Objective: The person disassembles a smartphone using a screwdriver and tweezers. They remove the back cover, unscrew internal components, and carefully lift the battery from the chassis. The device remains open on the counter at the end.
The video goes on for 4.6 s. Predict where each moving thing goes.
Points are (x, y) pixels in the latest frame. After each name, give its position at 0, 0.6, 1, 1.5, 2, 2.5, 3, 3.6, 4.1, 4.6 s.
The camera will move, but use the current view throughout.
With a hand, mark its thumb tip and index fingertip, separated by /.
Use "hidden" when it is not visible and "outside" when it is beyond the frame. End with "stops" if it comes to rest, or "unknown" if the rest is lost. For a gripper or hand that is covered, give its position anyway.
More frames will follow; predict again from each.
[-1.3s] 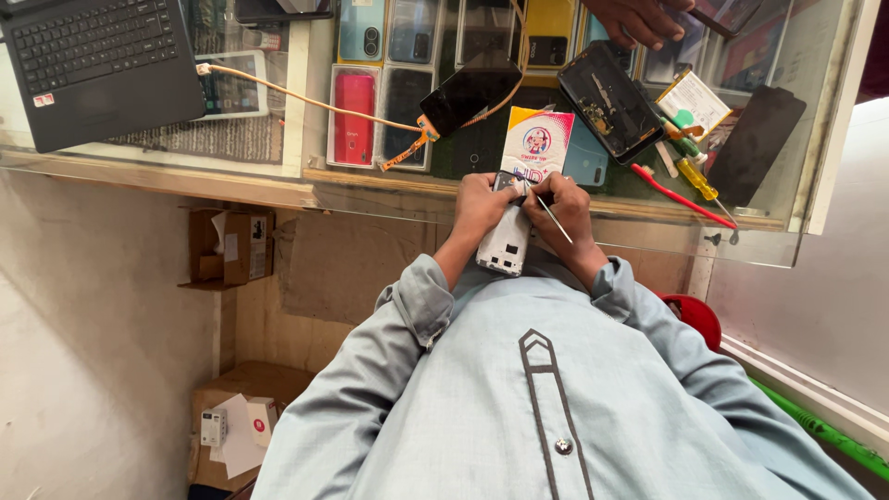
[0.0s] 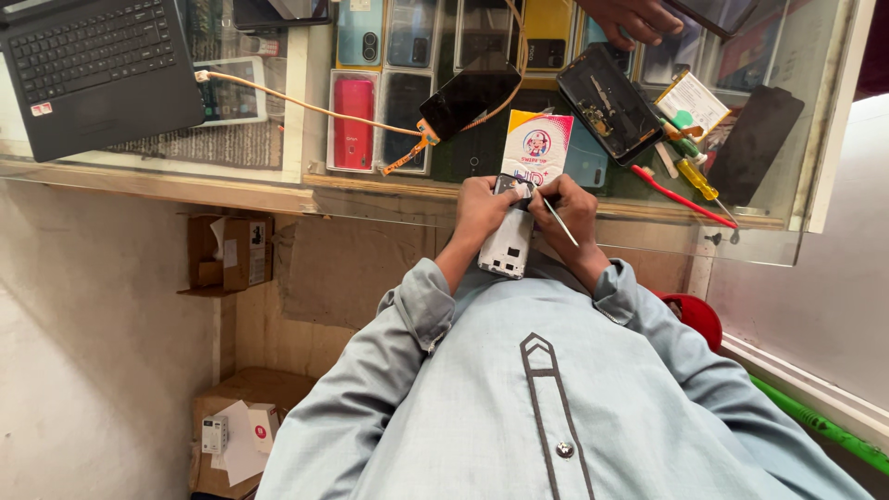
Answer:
silver and black phone chassis: (507, 228) (507, 220) (507, 209) (503, 195) (502, 184) (499, 194) (512, 215) (529, 246) (528, 223) (526, 212)
metal tweezers: (557, 218) (592, 188) (595, 161) (611, 133) (618, 122) (648, 113) (742, 177) (643, 202) (641, 186) (637, 168)
left hand: (521, 191)/(517, 192) (515, 183)/(517, 184) (524, 166)/(530, 159) (527, 143)/(532, 131) (529, 129)/(537, 127) (523, 138)/(537, 143) (533, 151)/(550, 148) (553, 184)/(564, 182) (551, 158)/(568, 145) (549, 145)/(564, 140)
right hand: (533, 193)/(544, 193) (568, 159)/(563, 161) (536, 142)/(535, 144) (551, 121)/(547, 119) (558, 109)/(553, 114) (627, 73)/(583, 93) (703, 120)/(703, 108) (588, 171)/(592, 152) (591, 146)/(595, 131) (588, 132)/(592, 121)

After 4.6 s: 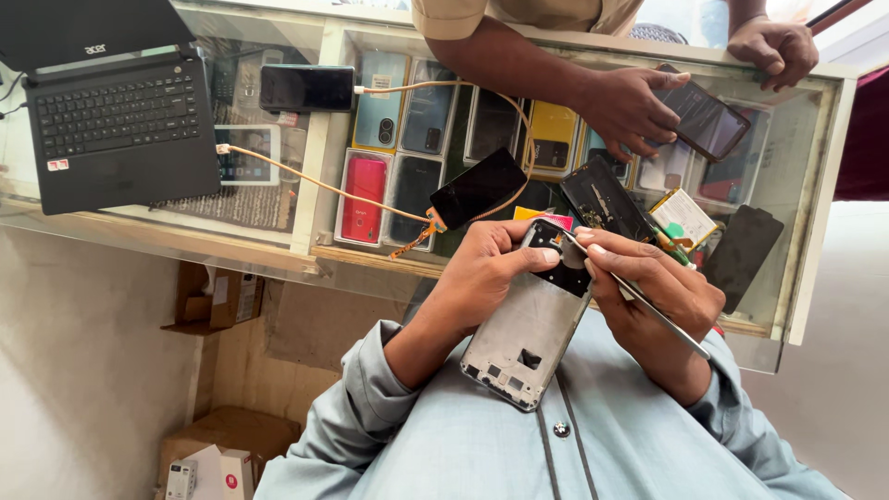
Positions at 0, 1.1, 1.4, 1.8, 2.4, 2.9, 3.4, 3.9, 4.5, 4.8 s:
right hand: (591, 255)/(595, 246) (583, 254)/(588, 246) (584, 254)/(586, 245) (583, 251)/(588, 247) (578, 252)/(584, 246) (573, 250)/(580, 243) (565, 255)/(573, 248) (561, 255)/(565, 247) (564, 259)/(565, 252) (565, 250)/(566, 246)

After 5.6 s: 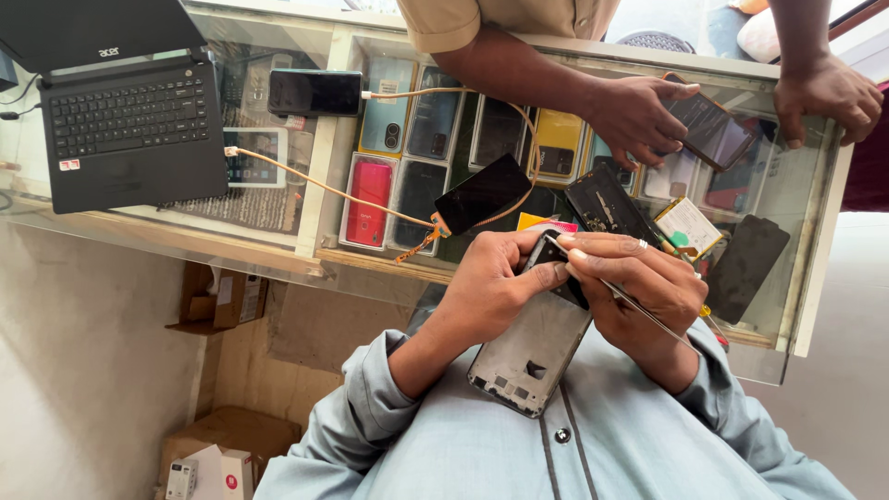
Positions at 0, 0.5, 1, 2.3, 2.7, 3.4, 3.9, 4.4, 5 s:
silver and black phone chassis: (535, 325) (549, 328) (548, 342) (497, 230) (503, 240) (515, 244) (510, 237) (508, 244) (507, 266)
metal tweezers: (620, 292) (740, 213) (579, 248) (623, 277) (585, 291) (587, 291) (584, 277) (586, 280) (583, 303)
left hand: (563, 269)/(574, 264) (576, 293)/(585, 276) (563, 295)/(573, 292) (526, 279)/(533, 270) (527, 292)/(541, 283) (527, 301)/(541, 292) (527, 291)/(538, 283) (531, 299)/(536, 299) (532, 321)/(539, 314)
right hand: (570, 259)/(575, 252) (771, 197)/(701, 214) (575, 259)/(572, 242) (595, 274)/(592, 282) (566, 307)/(559, 309) (572, 300)/(563, 315) (565, 287)/(552, 295) (565, 291)/(559, 308) (564, 308)/(555, 322)

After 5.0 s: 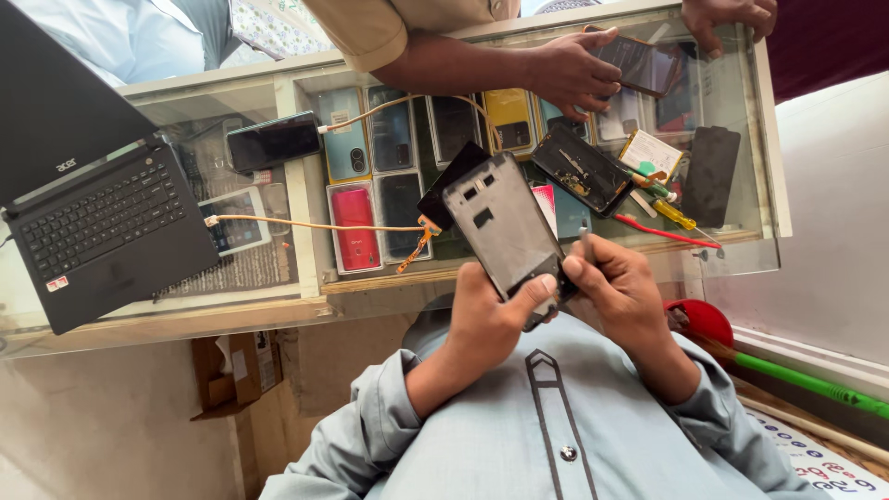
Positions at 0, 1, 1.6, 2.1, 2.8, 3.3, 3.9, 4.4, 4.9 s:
silver and black phone chassis: (508, 239) (496, 239) (496, 253) (486, 255) (510, 245) (529, 261) (508, 244) (538, 239) (547, 236)
metal tweezers: (588, 250) (581, 228) hidden hidden (588, 233) (575, 220) (542, 220) (575, 207) (580, 204)
left hand: (548, 278)/(552, 271) (536, 279)/(542, 265) (528, 297)/(534, 278) (519, 296)/(525, 287) (559, 270)/(559, 272) (576, 284)/(571, 272) (548, 279)/(546, 256) (578, 271)/(575, 259) (587, 270)/(589, 258)
right hand: (572, 260)/(568, 276) (560, 249)/(568, 265) (548, 241)/(526, 245) (536, 245)/(538, 263) (590, 249)/(594, 240) (581, 238)/(583, 218) (559, 243)/(565, 257) (583, 232)/(596, 255) (585, 230)/(590, 240)

